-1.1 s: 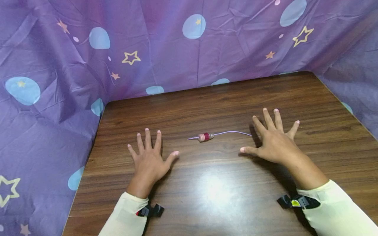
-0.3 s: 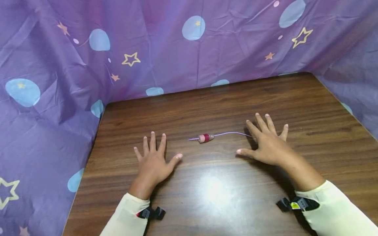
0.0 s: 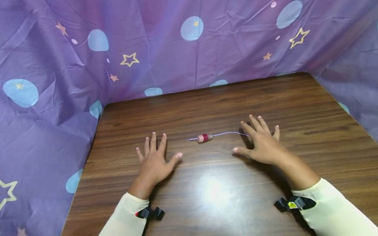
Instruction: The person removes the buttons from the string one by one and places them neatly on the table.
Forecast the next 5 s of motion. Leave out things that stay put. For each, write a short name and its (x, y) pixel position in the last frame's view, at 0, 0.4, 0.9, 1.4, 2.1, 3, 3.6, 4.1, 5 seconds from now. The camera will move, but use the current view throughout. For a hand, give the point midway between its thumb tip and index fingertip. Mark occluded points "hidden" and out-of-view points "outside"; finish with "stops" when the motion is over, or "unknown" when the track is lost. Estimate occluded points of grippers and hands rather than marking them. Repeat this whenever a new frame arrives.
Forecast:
left hand: (179, 142) (185, 143) (193, 141) (200, 139) stops
right hand: (241, 135) (237, 134) (229, 133) (222, 132) (219, 135) (223, 134) (221, 130) (223, 133) (223, 130)

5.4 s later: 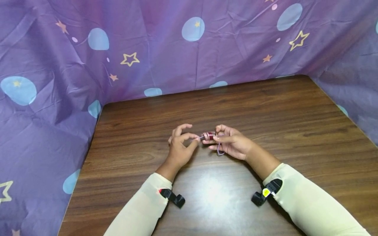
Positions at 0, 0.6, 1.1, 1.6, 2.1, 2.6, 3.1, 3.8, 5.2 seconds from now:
purple string with stacked buttons: (210, 136) (218, 134) (218, 135) stops
pink button: hidden hidden (211, 135) (209, 137) (209, 137) (205, 139) stops
right hand: (219, 135) (214, 134) (215, 136) (214, 138) (214, 140) (214, 140) (213, 140) (213, 136) (215, 139)

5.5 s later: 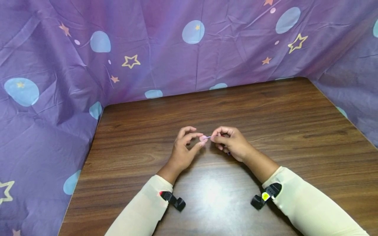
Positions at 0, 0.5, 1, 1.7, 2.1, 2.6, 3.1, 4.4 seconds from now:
purple string with stacked buttons: (216, 137) (217, 136) (218, 137) (222, 136) (223, 137) (225, 136) stops
pink button: (203, 138) (202, 137) (199, 134) (195, 130) (194, 132) (193, 134) (193, 135) hidden
left hand: (208, 138) (207, 137) (205, 134) (201, 130) (200, 131) (199, 133) (200, 134) unknown
right hand: (217, 138) (218, 137) (219, 137) (217, 135) (220, 137) (221, 136) (222, 134) (223, 133)

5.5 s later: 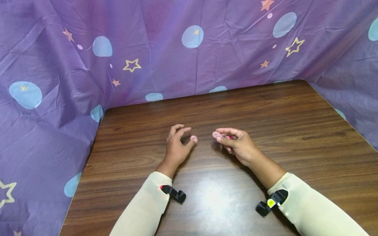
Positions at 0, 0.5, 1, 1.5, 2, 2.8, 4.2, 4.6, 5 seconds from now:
pink button: (216, 134) (214, 136) (213, 137) (212, 139) (210, 142) (209, 142) (208, 141) (205, 139) (202, 137)
left hand: (199, 134) (205, 136) (210, 139) (212, 141) (215, 143) (214, 143) (213, 141) (212, 139) (209, 136)
right hand: (220, 134) (219, 136) (218, 137) (218, 139) (217, 141) (217, 142) (222, 137) stops

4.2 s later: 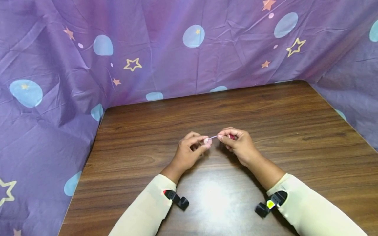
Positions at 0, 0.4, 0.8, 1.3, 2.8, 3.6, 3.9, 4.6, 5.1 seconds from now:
purple string with stacked buttons: (229, 137) (229, 137) (229, 137) (229, 136) (242, 136) stops
left hand: (214, 141) (212, 139) (209, 136) (209, 136) (214, 134) stops
right hand: (222, 136) (222, 136) (222, 136) (223, 134) (241, 134) (241, 137) (242, 136) stops

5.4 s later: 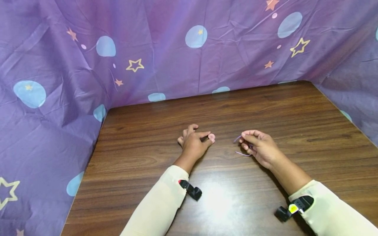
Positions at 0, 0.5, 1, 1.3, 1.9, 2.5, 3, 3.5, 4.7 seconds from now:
pink button: hidden hidden hidden (240, 136) (240, 135) (238, 134) (236, 136) (233, 138) (229, 142)
left hand: (217, 135) (217, 135) (217, 135) (217, 134) (216, 129) (220, 131) (224, 136) (228, 139) (231, 143)
right hand: (245, 135) (246, 134) (245, 135) (244, 135) (244, 135) (242, 135) (242, 135) (239, 136) (236, 143)

